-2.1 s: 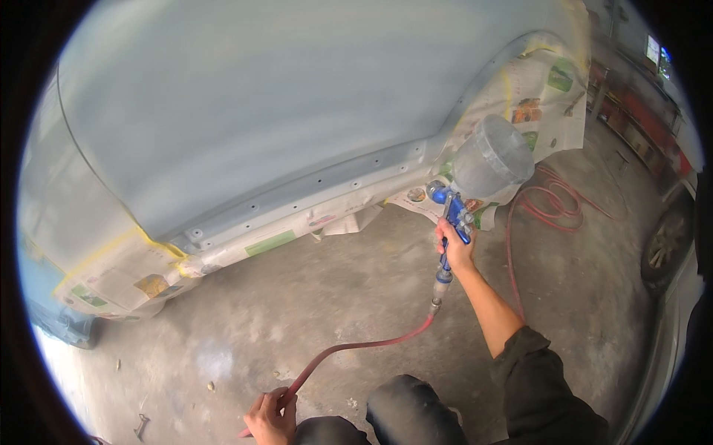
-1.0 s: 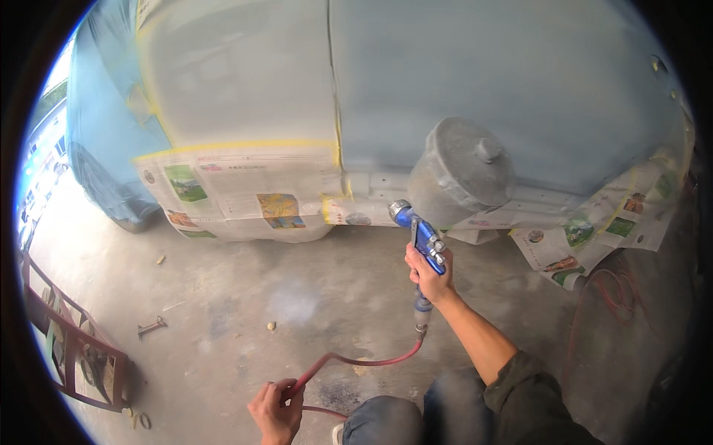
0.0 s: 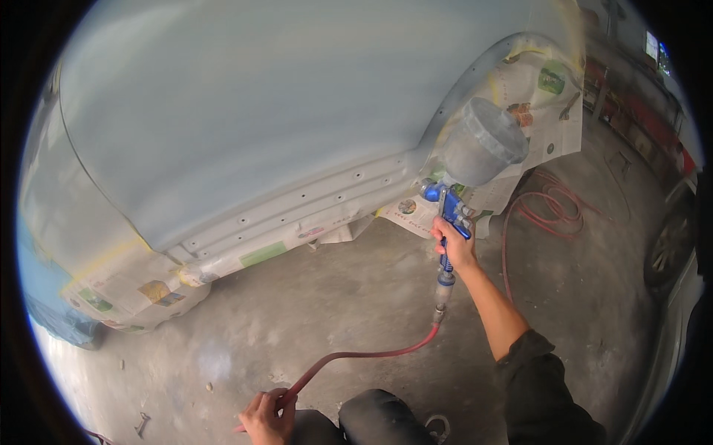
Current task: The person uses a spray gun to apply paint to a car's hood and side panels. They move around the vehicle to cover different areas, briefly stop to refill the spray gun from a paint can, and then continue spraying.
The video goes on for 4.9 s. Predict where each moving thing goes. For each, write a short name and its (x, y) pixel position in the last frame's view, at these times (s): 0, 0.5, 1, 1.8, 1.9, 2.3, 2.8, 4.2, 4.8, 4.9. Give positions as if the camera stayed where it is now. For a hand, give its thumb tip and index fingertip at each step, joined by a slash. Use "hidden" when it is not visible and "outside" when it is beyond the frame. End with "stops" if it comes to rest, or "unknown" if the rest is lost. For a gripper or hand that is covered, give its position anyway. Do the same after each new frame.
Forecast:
blue spray gun with grey cup: (451, 202) (464, 192) (219, 296) (118, 300) (115, 300) (76, 226) (164, 284) (243, 219) (182, 233) (168, 244)
red air hose: (356, 355) (326, 366) (199, 416) (168, 395) (171, 411) (134, 396) (166, 416) (200, 376) (210, 421) (215, 427)
left hand: (292, 399)/(285, 395) (231, 410)/(226, 410) (178, 422)/(171, 424) (168, 406)/(163, 402) (166, 408)/(161, 404) (142, 396)/(140, 398) (138, 404)/(135, 412) (166, 366)/(159, 371) (171, 426)/(163, 438) (175, 432)/(168, 444)
right hand: (436, 218)/(437, 227) (448, 209)/(445, 197) (211, 318)/(215, 295) (139, 334)/(122, 292) (134, 336)/(121, 294) (77, 260)/(88, 246) (162, 304)/(169, 311) (236, 245)/(243, 256) (184, 268)/(194, 277) (174, 274)/(184, 282)

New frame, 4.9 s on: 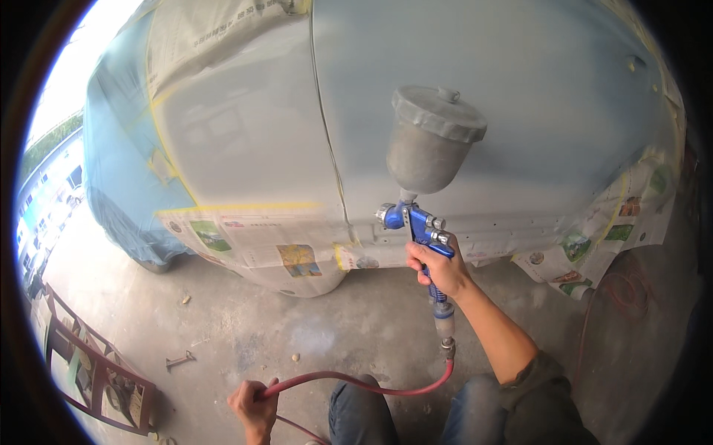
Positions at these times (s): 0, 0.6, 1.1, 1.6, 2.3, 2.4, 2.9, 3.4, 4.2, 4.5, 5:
blue spray gun with grey cup: (416, 218) (566, 215) (626, 221) (574, 193) (404, 173) (434, 167) (610, 182) (656, 190) (558, 143) (460, 123) (443, 95)
red air hose: (365, 386) (476, 357) (542, 341) (477, 345) (364, 361) (381, 358) (547, 340) (599, 315) (483, 356) (395, 371) (393, 355)
left hand: (276, 384)/(261, 393) (371, 365)/(354, 372) (435, 357)/(428, 359) (358, 355)/(342, 363) (270, 369)/(255, 379) (277, 369)/(263, 376) (421, 359)/(403, 368) (491, 346)/(480, 350) (331, 376)/(307, 393) (266, 387)/(246, 404) (266, 385)/(244, 404)
right hand: (411, 243)/(416, 253) (556, 233)/(556, 241) (617, 231)/(615, 238) (564, 213)/(565, 220) (404, 203)/(412, 211) (430, 198)/(437, 206) (600, 201)/(602, 210) (649, 202)/(648, 207) (551, 168)/(555, 176) (454, 152)/(464, 161) (443, 122)/(450, 135)

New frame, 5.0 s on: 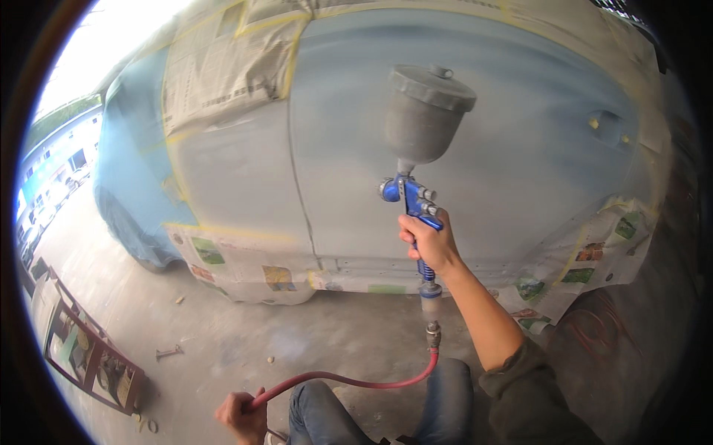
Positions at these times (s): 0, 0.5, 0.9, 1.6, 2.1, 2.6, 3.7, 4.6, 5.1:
blue spray gun with grey cup: (410, 192) (555, 203) (584, 226) (563, 284) (517, 288) (578, 254) (527, 190) (417, 134) (461, 123)
red air hose: (351, 382) (485, 361) (491, 350) (501, 359) (483, 374) (516, 346) (494, 347) (357, 292) (376, 253)
left hand: (266, 393)/(252, 406) (374, 373)/(361, 377) (386, 361)/(380, 362) (426, 379)/(421, 375) (424, 391)/(420, 386) (434, 377)/(428, 372) (329, 325)/(317, 330) (225, 351)/(209, 374) (223, 322)/(205, 349)
right hand: (405, 218)/(409, 229) (551, 226)/(552, 234) (576, 237)/(575, 245) (553, 293)/(552, 285) (515, 306)/(513, 298) (571, 267)/(570, 267) (524, 212)/(517, 198) (414, 151)/(409, 157) (453, 137)/(457, 145)

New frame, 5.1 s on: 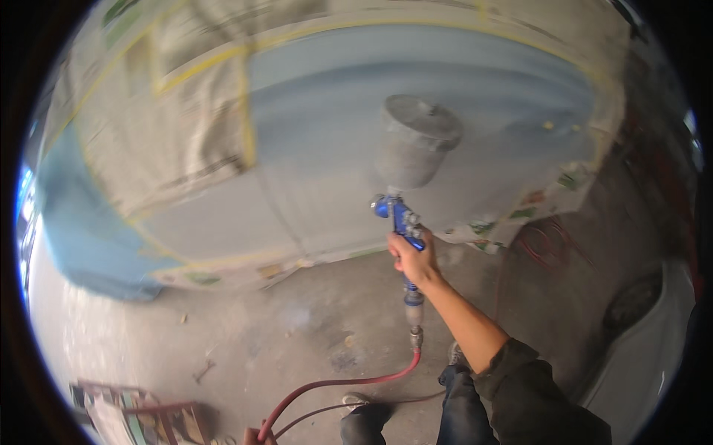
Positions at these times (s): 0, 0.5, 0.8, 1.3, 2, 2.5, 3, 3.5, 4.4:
blue spray gun with grey cup: (400, 211) (519, 199) (564, 189) (596, 181) (536, 184) (409, 186) (400, 165) (547, 164) (604, 166)
red air hose: (345, 382) (468, 337) (530, 296) (554, 266) (490, 336) (375, 393) (402, 374) (508, 313) (584, 250)
left hand: (265, 421)/(267, 439) (355, 392)/(352, 409) (442, 354)/(433, 371) (480, 333)/(473, 350) (383, 407)/(379, 428) outside (281, 437)/outside (386, 386)/(383, 406) (521, 302)/(516, 320)
right hand: (391, 235)/(394, 243) (511, 215)/(513, 224) (558, 201)/(558, 205) (589, 189)/(588, 192) (530, 202)/(531, 208) (406, 217)/(412, 225) (400, 195)/(405, 200) (542, 182)/(544, 188) (600, 176)/(599, 179)

